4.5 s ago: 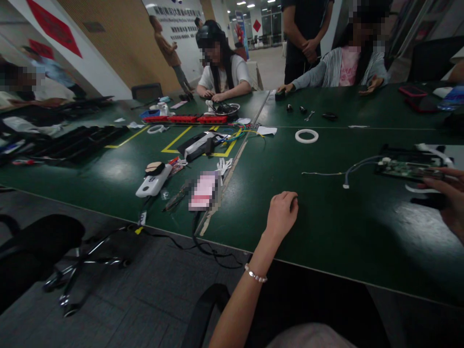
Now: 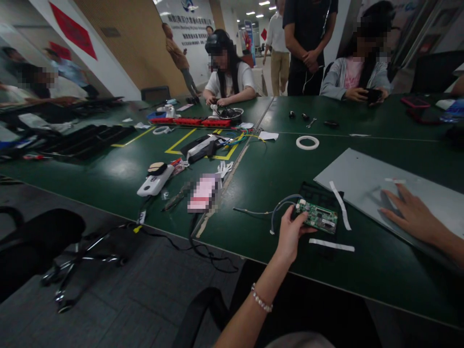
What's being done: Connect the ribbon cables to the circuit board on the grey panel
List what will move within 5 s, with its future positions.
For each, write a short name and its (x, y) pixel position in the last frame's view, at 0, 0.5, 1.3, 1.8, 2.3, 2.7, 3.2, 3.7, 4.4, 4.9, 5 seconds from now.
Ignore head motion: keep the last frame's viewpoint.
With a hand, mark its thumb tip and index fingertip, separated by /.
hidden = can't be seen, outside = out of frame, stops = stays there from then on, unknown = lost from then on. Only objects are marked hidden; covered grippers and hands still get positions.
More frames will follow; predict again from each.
green circuit board with black bracket and cables: (318, 217) (316, 212) (316, 201) (328, 199) (334, 199) (336, 197) (331, 195) (336, 196) stops
flat grey panel: (399, 201) (380, 217) (359, 215) (339, 206) stops
white tape strip: (341, 205) (339, 200) (339, 190) (348, 190) (358, 193) (358, 192) (351, 187) (354, 186) (355, 190) stops
white tape strip: (331, 245) (331, 240) (326, 225) (340, 221) (346, 220) (345, 220) (340, 216) (347, 219) stops
white tape strip: (395, 181) (362, 190) (351, 180) (379, 165) (395, 172) (392, 172) (389, 172) (379, 169) (377, 169) (383, 172) (386, 170)
left hand: (309, 213)/(305, 208) (309, 210)/(303, 203) (309, 199)/(302, 195) (322, 199)/(314, 195) (321, 203)/(317, 204) (329, 210)/(339, 184) (327, 207)/(330, 184) (332, 210)/(333, 186) (343, 186)/(343, 182) stops
right hand: (386, 212)/(385, 193) (358, 230)/(356, 198) (346, 215)/(346, 187) (365, 187)/(373, 168) (385, 186)/(391, 170) (380, 186)/(387, 172) (376, 187)/(385, 172) (362, 192)/(371, 172) (353, 197)/(362, 173) (356, 205)/(368, 176) (358, 207)/(370, 175)

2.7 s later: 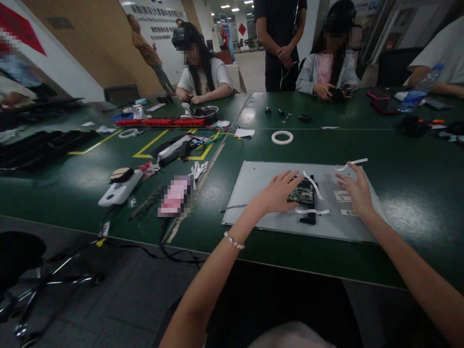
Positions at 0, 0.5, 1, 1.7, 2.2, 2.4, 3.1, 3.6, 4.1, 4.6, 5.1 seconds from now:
white tape strip: (352, 163) (348, 163) (340, 161) (338, 161) (344, 163) (345, 162) (337, 167) (330, 177) (318, 193) (311, 187) (301, 187)
left hand: (296, 204)/(304, 179) (296, 201)/(299, 179) (301, 204)/(301, 180) (310, 179)/(312, 176) (310, 181)/(311, 175) (310, 180)/(312, 173) (303, 212)/(309, 217) (307, 182)/(308, 185) (314, 186)/(316, 186) (303, 175)/(304, 177) (291, 177)/(296, 176)
right hand: (342, 177)/(348, 164) (338, 178)/(346, 163) (327, 184)/(334, 164) (320, 189)/(326, 166) (324, 197)/(332, 168) (325, 199)/(333, 167) (326, 209)/(328, 173) (334, 185)/(330, 174) (320, 200)/(314, 190) (318, 201)/(312, 190) (313, 197)/(308, 196)

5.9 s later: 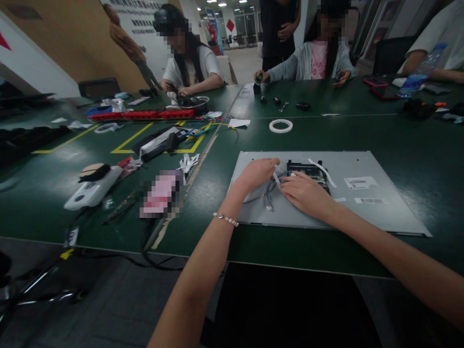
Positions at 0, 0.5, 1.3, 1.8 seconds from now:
left hand: (273, 169)/(278, 166) (274, 171)/(280, 164) (274, 173)/(278, 172) (272, 176)/(280, 176)
right hand: (285, 193)/(280, 194) (285, 195)/(281, 197) (286, 203)/(284, 206) (287, 203)/(284, 206)

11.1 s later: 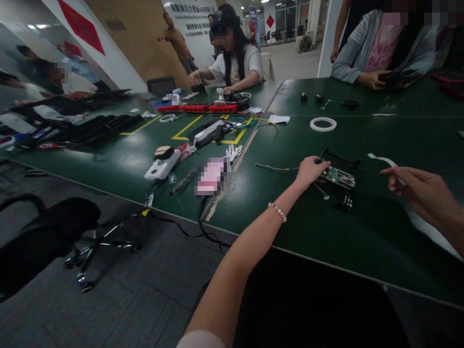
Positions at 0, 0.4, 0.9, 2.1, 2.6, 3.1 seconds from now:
white tape strip: (389, 163) (349, 160) (311, 176) (308, 177) (308, 177) (311, 179)
left hand: (332, 163)/(327, 164) (325, 163)/(315, 166) (325, 164)/(315, 166) (326, 165)/(317, 162) (326, 165)/(317, 162) (332, 165)/(327, 159)
right hand: (393, 173)/(385, 174) (361, 167)/(356, 179) (314, 183)/(321, 198) unknown

